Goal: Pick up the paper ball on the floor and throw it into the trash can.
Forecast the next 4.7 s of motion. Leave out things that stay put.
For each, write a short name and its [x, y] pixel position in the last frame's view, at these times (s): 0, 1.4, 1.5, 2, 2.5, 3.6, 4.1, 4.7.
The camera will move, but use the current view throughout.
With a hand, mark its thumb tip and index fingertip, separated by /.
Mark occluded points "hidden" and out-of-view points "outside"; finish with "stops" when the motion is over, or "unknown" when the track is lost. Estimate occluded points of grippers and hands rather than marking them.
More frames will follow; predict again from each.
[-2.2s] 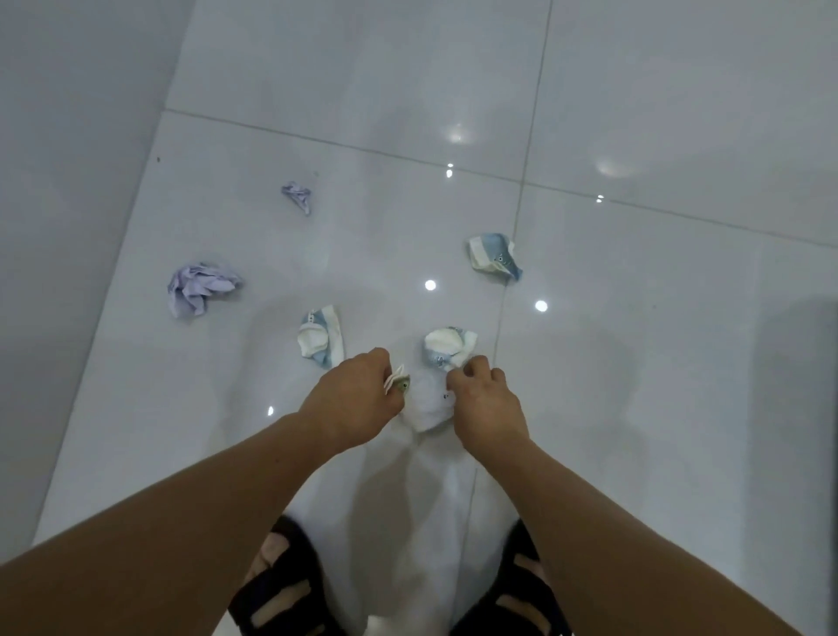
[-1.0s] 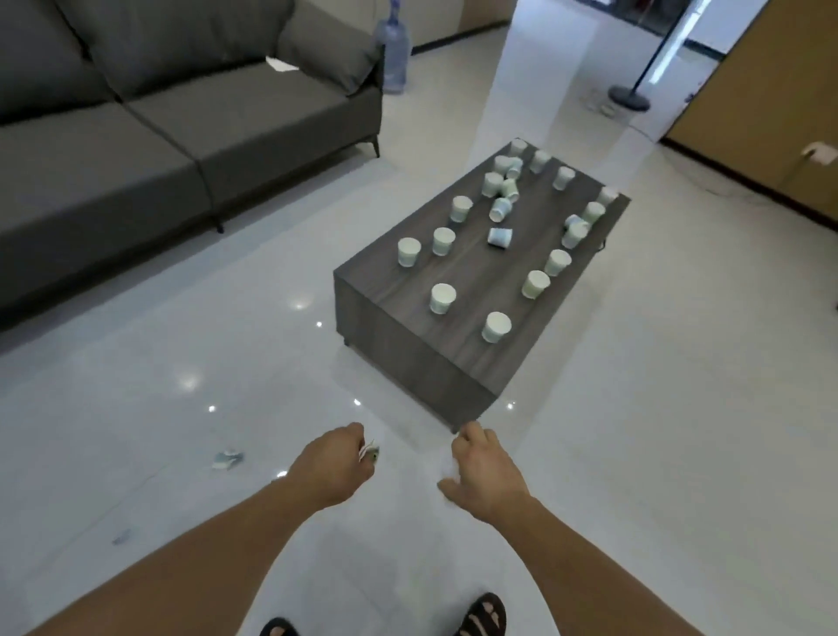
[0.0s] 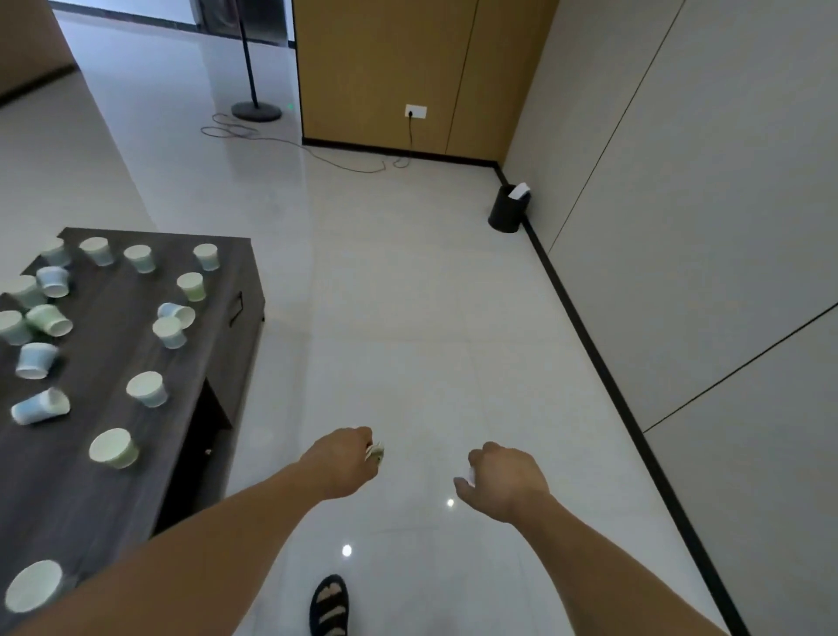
crumpled green-white paper cup: [375, 454] [512, 157] [515, 152] [530, 120] [534, 115] hidden hidden hidden
crumpled white paper: [471, 475] [541, 173] [542, 165] [551, 131] [546, 122] hidden [514, 192] [514, 192]
left hand: [379, 452]/[361, 458] [514, 156]/[507, 159] [517, 151]/[510, 154] [532, 118]/[526, 122] [534, 114]/[529, 116] [512, 196]/[512, 196] [517, 157]/[516, 156] [510, 105]/[500, 102]
right hand: [459, 476]/[476, 477] [545, 173]/[541, 166] [547, 165]/[543, 157] [554, 130]/[552, 127] [547, 121]/[547, 120] [506, 204]/[509, 203] [522, 164]/[523, 166] [516, 110]/[512, 109]

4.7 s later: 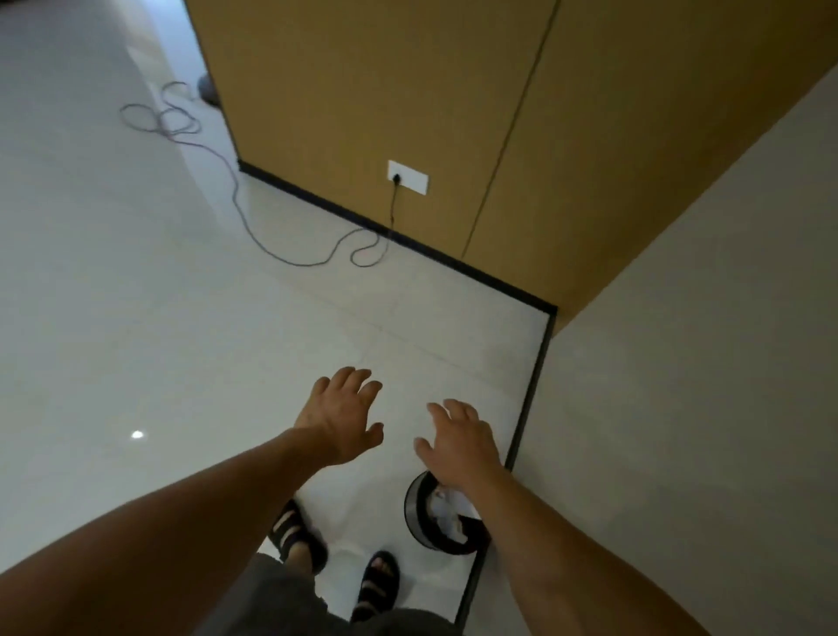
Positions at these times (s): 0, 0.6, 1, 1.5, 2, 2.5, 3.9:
left hand: [384, 421]/[378, 374] outside unknown
right hand: [416, 434]/[431, 398] outside unknown

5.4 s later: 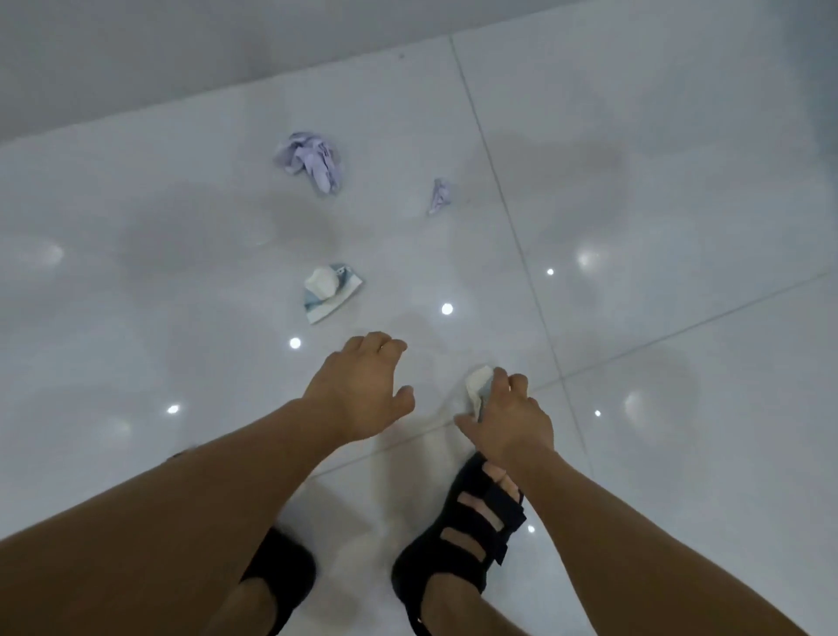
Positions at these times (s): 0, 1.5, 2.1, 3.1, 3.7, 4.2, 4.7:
crushed blue-white paper cup: [479, 388] [334, 383] hidden hidden hidden hidden hidden
left hand: [412, 381]/[402, 335] [158, 369]/[151, 371] unknown
right hand: [460, 411]/[498, 372] [317, 411]/[323, 351] unknown

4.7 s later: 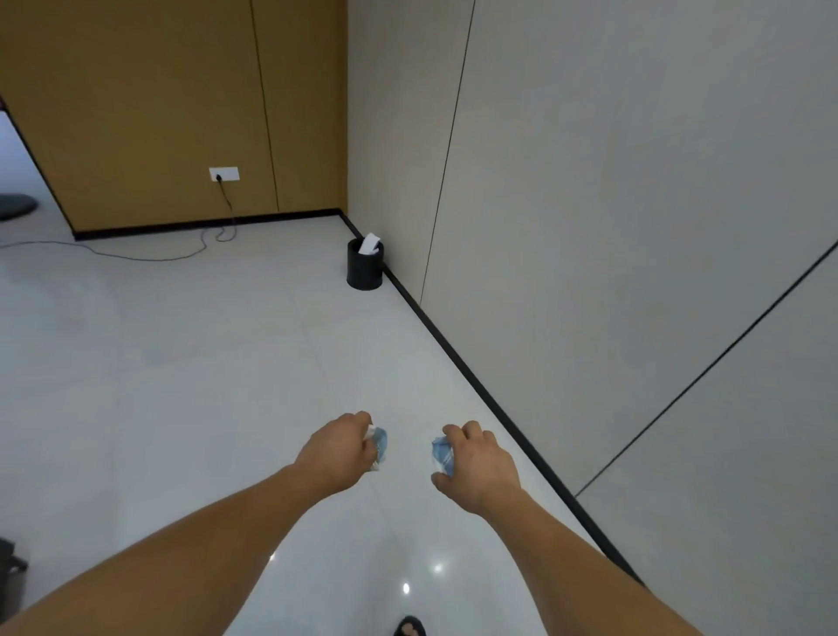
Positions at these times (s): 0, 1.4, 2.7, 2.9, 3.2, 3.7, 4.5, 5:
crushed blue-white paper cup: [377, 445] [323, 190] [359, 206] [361, 229] [357, 228] [357, 173] hidden hidden
crushed blue-white paper cup: [444, 454] [351, 188] [366, 203] [366, 225] [363, 224] [363, 174] hidden hidden
left hand: [371, 434]/[365, 439] [322, 186]/[319, 190] [359, 202]/[356, 204] [361, 225]/[359, 226] [357, 223]/[355, 225] [370, 169]/[373, 172] [358, 188]/[373, 196] [339, 228]/[353, 240]
right hand: [434, 470]/[444, 431] [349, 202]/[353, 193] [362, 211]/[369, 210] [362, 231]/[370, 231] [358, 230]/[368, 230] [373, 174]/[388, 176] [335, 200]/[343, 211] [304, 240]/[301, 255]

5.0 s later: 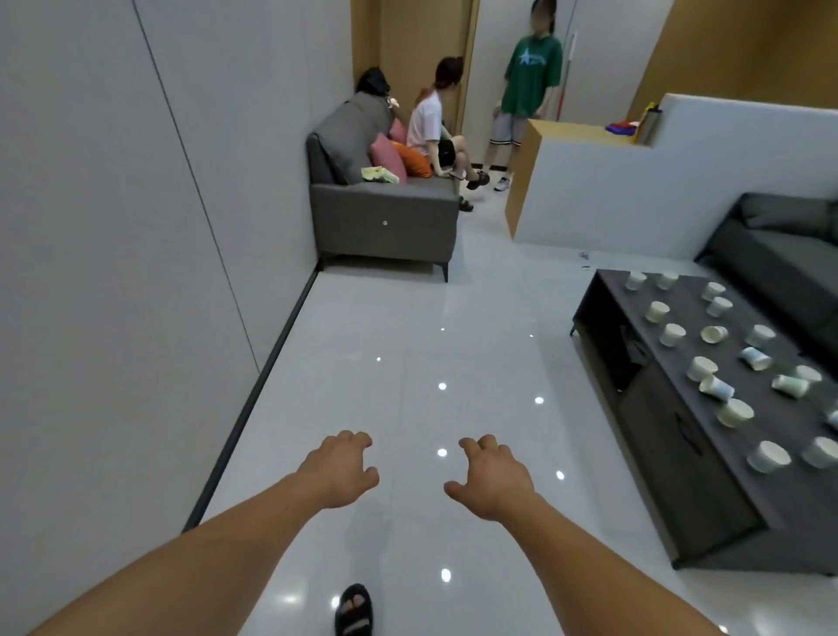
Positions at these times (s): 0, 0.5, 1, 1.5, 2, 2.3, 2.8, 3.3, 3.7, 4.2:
left hand: [378, 466]/[369, 435] [445, 320]/[442, 307] [501, 253]/[496, 247] [515, 207]/[513, 204] [551, 185]/[549, 184] [569, 176]/[567, 176] [604, 167]/[603, 168] [626, 168]/[622, 169] [625, 172]/[617, 175] [619, 195]/[610, 199]
right hand: [446, 479]/[463, 436] [490, 351]/[508, 334] [536, 277]/[550, 268] [539, 226]/[552, 222] [569, 200]/[580, 198] [588, 188]/[597, 186] [621, 180]/[631, 181] [647, 176]/[652, 176] [642, 177]/[642, 177] [629, 200]/[622, 200]

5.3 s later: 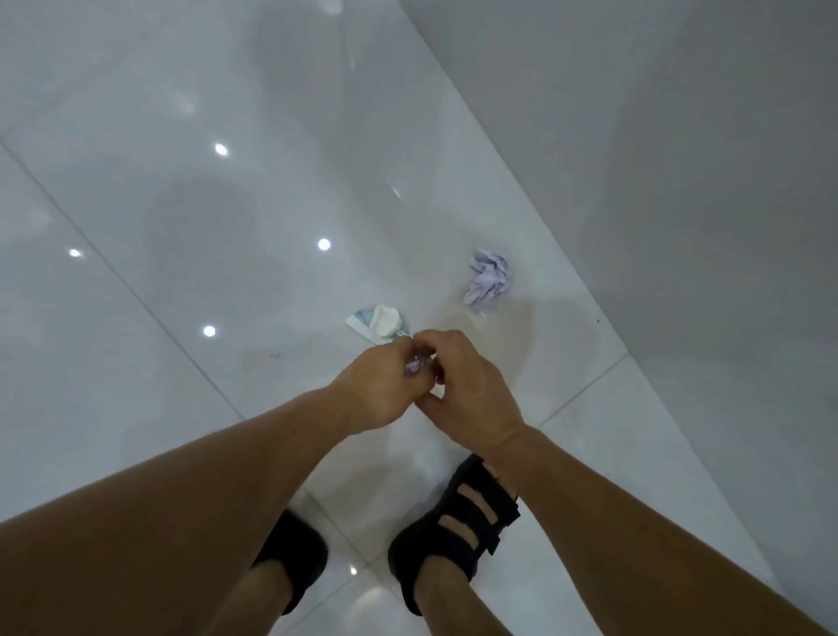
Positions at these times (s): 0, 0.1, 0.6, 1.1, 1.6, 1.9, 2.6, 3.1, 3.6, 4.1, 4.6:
crushed blue-white paper cup: [377, 323] [377, 323] [377, 323] [372, 323] [366, 324] [298, 328] hidden hidden hidden hidden hidden
purple paper ball: [487, 278] [487, 278] [465, 287] [335, 334] [250, 361] [158, 352] hidden hidden hidden hidden hidden
small purple paper scrap: [418, 365] [414, 352] [367, 320] hidden hidden hidden hidden hidden hidden hidden hidden
left hand: [433, 365]/[431, 361] [421, 351]/[426, 354] [366, 326]/[375, 304] [345, 300]/[341, 296] [258, 372]/[255, 343] [171, 369]/[170, 328] unknown
right hand: [413, 388]/[413, 344] [409, 377]/[407, 335] [466, 301]/[474, 264] [331, 359]/[337, 309] [372, 344]/[373, 308] [298, 356]/[307, 305] unknown

